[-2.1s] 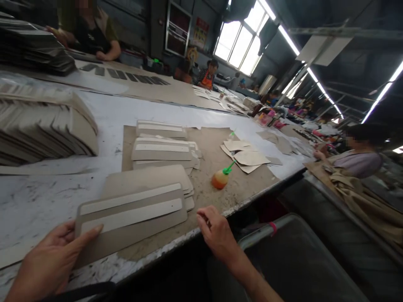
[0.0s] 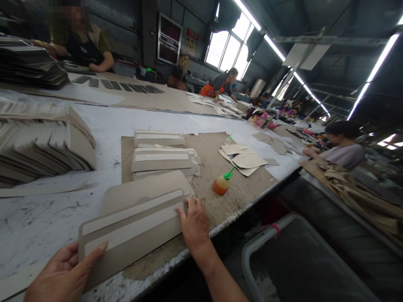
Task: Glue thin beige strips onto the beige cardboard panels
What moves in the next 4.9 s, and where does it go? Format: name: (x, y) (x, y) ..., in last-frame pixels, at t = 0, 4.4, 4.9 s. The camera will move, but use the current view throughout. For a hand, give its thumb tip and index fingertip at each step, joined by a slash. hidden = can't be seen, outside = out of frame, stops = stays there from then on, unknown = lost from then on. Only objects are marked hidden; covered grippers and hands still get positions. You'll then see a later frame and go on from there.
beige cardboard panel with two strips: (134, 232) (162, 155) (162, 155)

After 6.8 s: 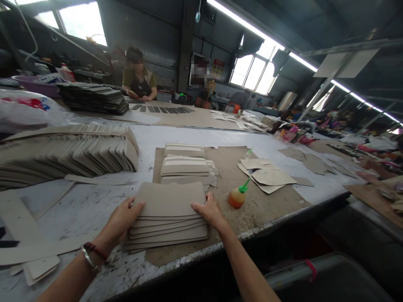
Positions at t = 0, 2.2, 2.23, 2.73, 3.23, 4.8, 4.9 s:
stack of plain beige cardboard panels: (169, 213) (175, 204) (175, 205) (174, 214) (174, 223) stops
right hand: (193, 204)/(203, 198) (198, 199)/(200, 196) (200, 199)/(201, 198) (235, 203)/(247, 195) (231, 200)/(240, 196) unknown

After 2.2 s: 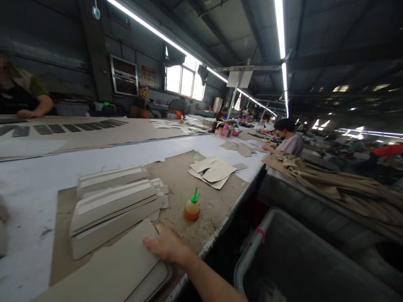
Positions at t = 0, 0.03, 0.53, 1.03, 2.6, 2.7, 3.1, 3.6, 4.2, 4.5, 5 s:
glue bottle with green nozzle: (192, 210) (192, 210) (193, 210) (194, 214) hidden hidden hidden (173, 269) (118, 298) outside outside
stack of plain beige cardboard panels: (107, 273) (107, 273) (109, 288) outside stops
right hand: (142, 245)/(146, 237) (144, 243)/(148, 238) (192, 219)/(202, 204) (185, 222)/(194, 210) unknown

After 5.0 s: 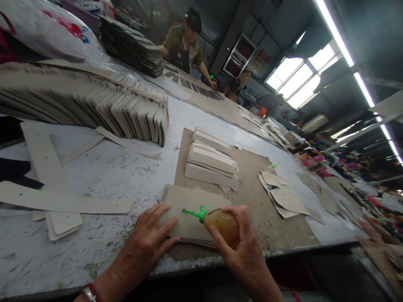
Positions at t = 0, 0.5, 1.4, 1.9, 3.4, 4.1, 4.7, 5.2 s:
glue bottle with green nozzle: (222, 226) (216, 226) (213, 221) (216, 224) (210, 218) (274, 251) (271, 243) (271, 245)
right hand: (217, 226)/(223, 213) (214, 228)/(218, 215) (213, 223)/(214, 212) (216, 227)/(215, 216) (209, 225)/(211, 212) (271, 249)/(278, 242) (266, 240)/(273, 233) (267, 244)/(273, 236)

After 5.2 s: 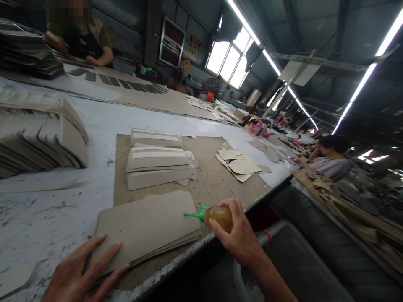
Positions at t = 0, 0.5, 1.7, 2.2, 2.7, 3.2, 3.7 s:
glue bottle with green nozzle: (219, 218) (218, 216) hidden hidden (205, 208) (157, 220) (160, 221)

